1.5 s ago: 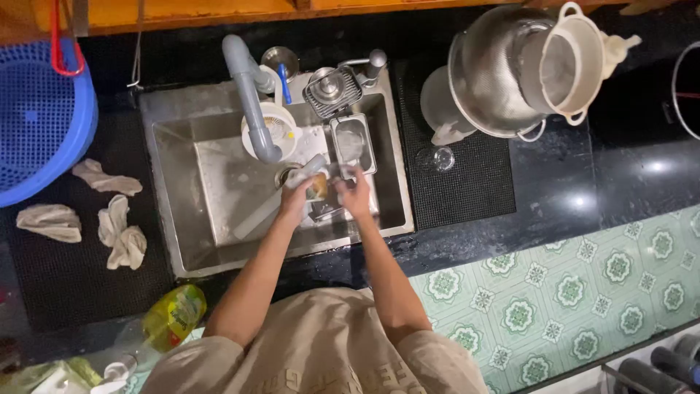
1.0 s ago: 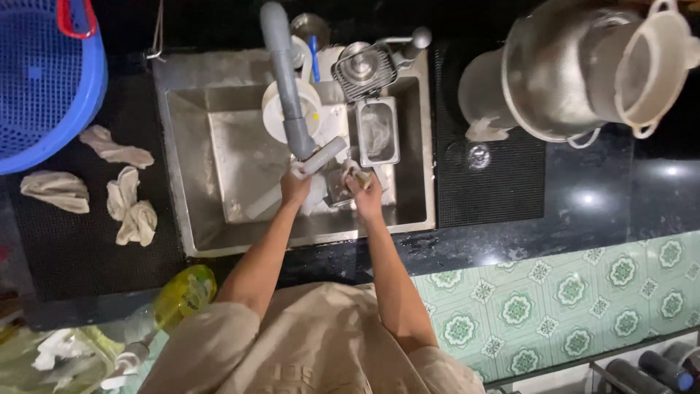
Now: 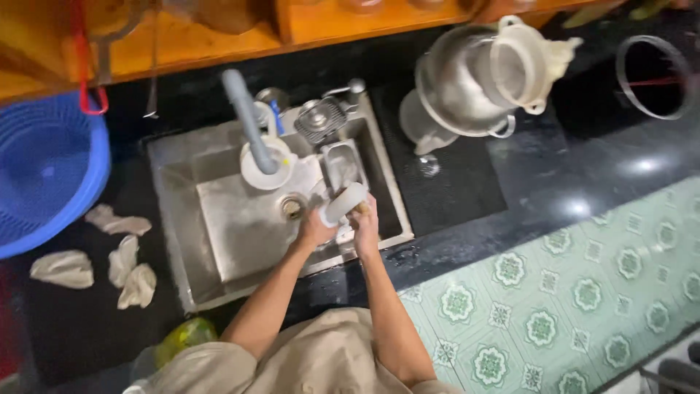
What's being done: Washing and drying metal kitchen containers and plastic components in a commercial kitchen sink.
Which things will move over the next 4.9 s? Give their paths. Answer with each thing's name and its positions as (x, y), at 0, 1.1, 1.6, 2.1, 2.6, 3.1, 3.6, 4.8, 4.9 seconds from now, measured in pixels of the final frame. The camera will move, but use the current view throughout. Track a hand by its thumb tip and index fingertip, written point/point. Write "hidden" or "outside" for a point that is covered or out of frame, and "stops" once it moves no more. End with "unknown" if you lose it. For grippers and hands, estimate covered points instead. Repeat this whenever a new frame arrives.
long translucent white plastic tube: (341, 206) (385, 225) (384, 235) (400, 251) (395, 243) (378, 227) (389, 226) (380, 229) (379, 231)
yellow and green sponge: (360, 207) (384, 227) (389, 250) (395, 268) (428, 251) (390, 249) (418, 248) (403, 253) (388, 251)
left hand: (338, 221)/(328, 207) (377, 247)/(380, 235) (388, 245)/(389, 226) (389, 264)/(398, 248) (384, 249)/(388, 237) (358, 253)/(381, 231) (367, 237)/(367, 224) (372, 234)/(374, 214) (370, 241)/(383, 212)
right hand: (354, 213)/(359, 189) (364, 233)/(387, 213) (381, 252)/(411, 226) (376, 255)/(402, 239) (402, 237)/(418, 231) (361, 245)/(375, 218) (393, 226)/(417, 217) (371, 242)/(384, 214) (357, 251)/(366, 217)

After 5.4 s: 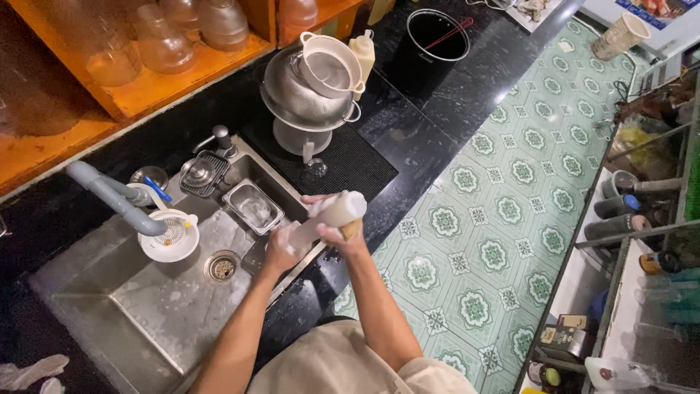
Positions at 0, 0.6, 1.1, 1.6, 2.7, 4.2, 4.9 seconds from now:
long translucent white plastic tube: (324, 222) (334, 244) (323, 223) (330, 209) (337, 211) (287, 202) (247, 235)
yellow and green sponge: (350, 229) (334, 237) (322, 243) (335, 228) (338, 229) hidden (302, 237)
left hand: (309, 243)/(301, 225) (312, 270)/(318, 245) (309, 256)/(305, 229) (312, 239)/(307, 233) (307, 234)/(298, 226) (303, 214)/(285, 208) (265, 227)/(252, 225)
right hand: (318, 227)/(322, 207) (340, 269)/(337, 226) (291, 249)/(293, 224) (306, 225)/(316, 207) (304, 221)/(313, 212) (271, 236)/(277, 219) (293, 229)/(284, 234)

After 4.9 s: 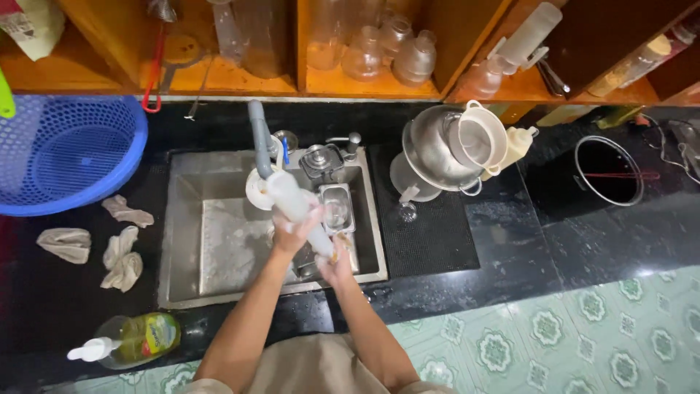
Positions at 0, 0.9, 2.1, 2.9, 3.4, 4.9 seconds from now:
long translucent white plastic tube: (300, 213) (350, 237) (331, 216) (338, 194) (340, 195) (293, 181)
yellow and green sponge: (337, 247) (363, 258) (330, 245) (318, 251) (328, 246) (321, 236)
left hand: (318, 212)/(310, 203) (313, 219)/(324, 224) (324, 236)/(315, 202) (349, 208)/(339, 192) (348, 216)/(346, 206) (294, 228)/(280, 214)
right hand: (335, 236)/(325, 235) (339, 233)/(357, 229) (303, 237)/(312, 229) (300, 250)/(307, 235) (305, 243)/(316, 228) (296, 231)/(307, 228)

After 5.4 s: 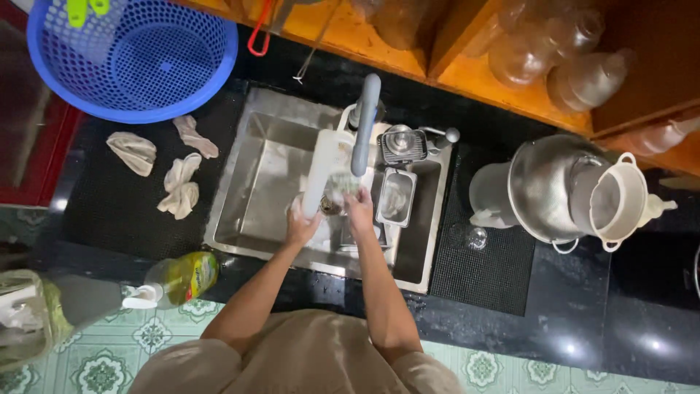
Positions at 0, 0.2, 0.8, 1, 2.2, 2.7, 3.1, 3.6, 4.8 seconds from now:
long translucent white plastic tube: (317, 175) (313, 174) (334, 187) (333, 186) (318, 187) (325, 191) (334, 188) (337, 187) (332, 177)
yellow and green sponge: (345, 184) (306, 99) stops
blue tap lever: hidden hidden hidden hidden hidden hidden (380, 108) (370, 116) (362, 114)
left hand: (321, 212)/(307, 195) (323, 201)/(317, 192) (348, 188)/(343, 181) (349, 188)/(344, 182) (333, 184)/(322, 170) (346, 185)/(337, 177) (358, 181)/(346, 174) (362, 176)/(350, 168) (356, 170)/(348, 166)
right hand: (346, 194)/(350, 186) (344, 184)/(351, 179) (372, 141)/(370, 140) (372, 140)/(370, 140) (355, 138)/(348, 142) (375, 141)/(373, 138) (374, 137)/(372, 133) (367, 134)/(367, 137) (351, 182)/(342, 182)

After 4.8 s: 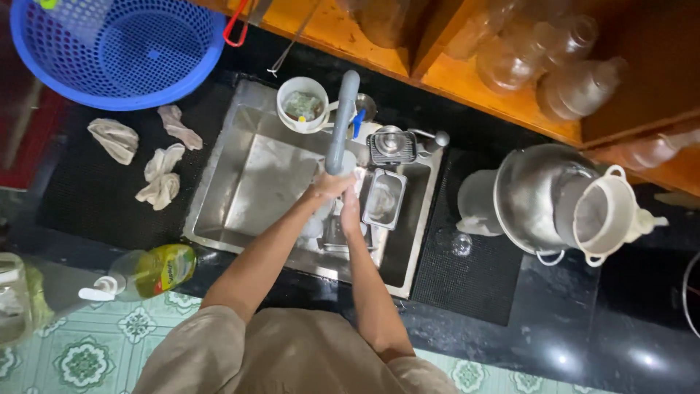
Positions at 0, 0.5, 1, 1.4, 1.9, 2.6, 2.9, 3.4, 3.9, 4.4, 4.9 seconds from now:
long translucent white plastic tube: (331, 184) (344, 182) (338, 185) (341, 186) (332, 182) (325, 188) (336, 186) (341, 184) (337, 179) (300, 155) (299, 177)
left hand: (354, 177)/(347, 174) (358, 147)/(354, 142) (354, 180)/(349, 173) (357, 183)/(354, 177) (339, 166)/(334, 153) (322, 175)/(318, 159) (317, 181)/(329, 170) (333, 199)/(328, 171) (339, 190)/(339, 167) (283, 143)/(299, 139) (283, 164)/(291, 166)
right hand: (350, 189)/(341, 189) (334, 199)/(341, 191) (326, 199)/(336, 179) (329, 193)/(343, 177) (322, 192)/(328, 180) (323, 178)/(329, 167) (325, 179)/(332, 172) (325, 174)/(333, 170) (327, 179)/(332, 162) (338, 198)/(349, 195) (339, 179)/(356, 178)

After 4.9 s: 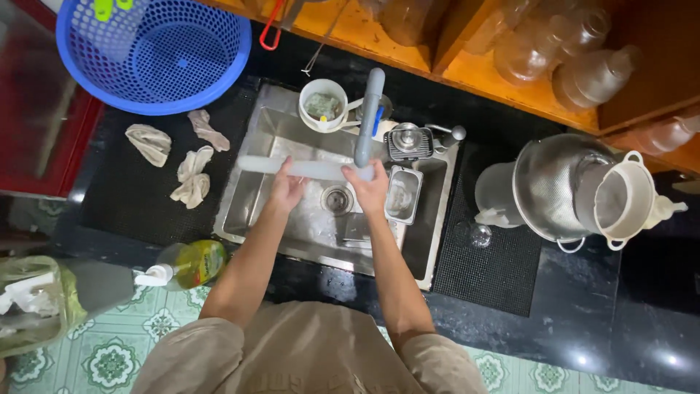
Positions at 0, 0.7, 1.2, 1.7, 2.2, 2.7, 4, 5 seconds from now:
long translucent white plastic tube: (305, 169) (362, 183) (413, 202) (400, 186) (412, 194) (501, 263) (469, 281) (469, 281)
long rectangular steel container: (359, 231) (359, 231) (359, 231) (359, 231) (359, 231) (359, 231) (374, 238) (325, 178)
left hand: (288, 158)/(296, 159) (344, 171)/(353, 173) (355, 164)/(352, 160) (343, 162)/(338, 167) (367, 205)/(367, 180) (445, 253)/(445, 232) (343, 209)/(339, 199) (318, 190)/(317, 185)
right hand: (345, 169)/(361, 168) (372, 180)/(377, 176) (460, 209)/(448, 204) (402, 185)/(417, 177) (412, 189)/(424, 185) (510, 265)/(507, 262) (352, 251)/(358, 228) (335, 193)/(340, 186)

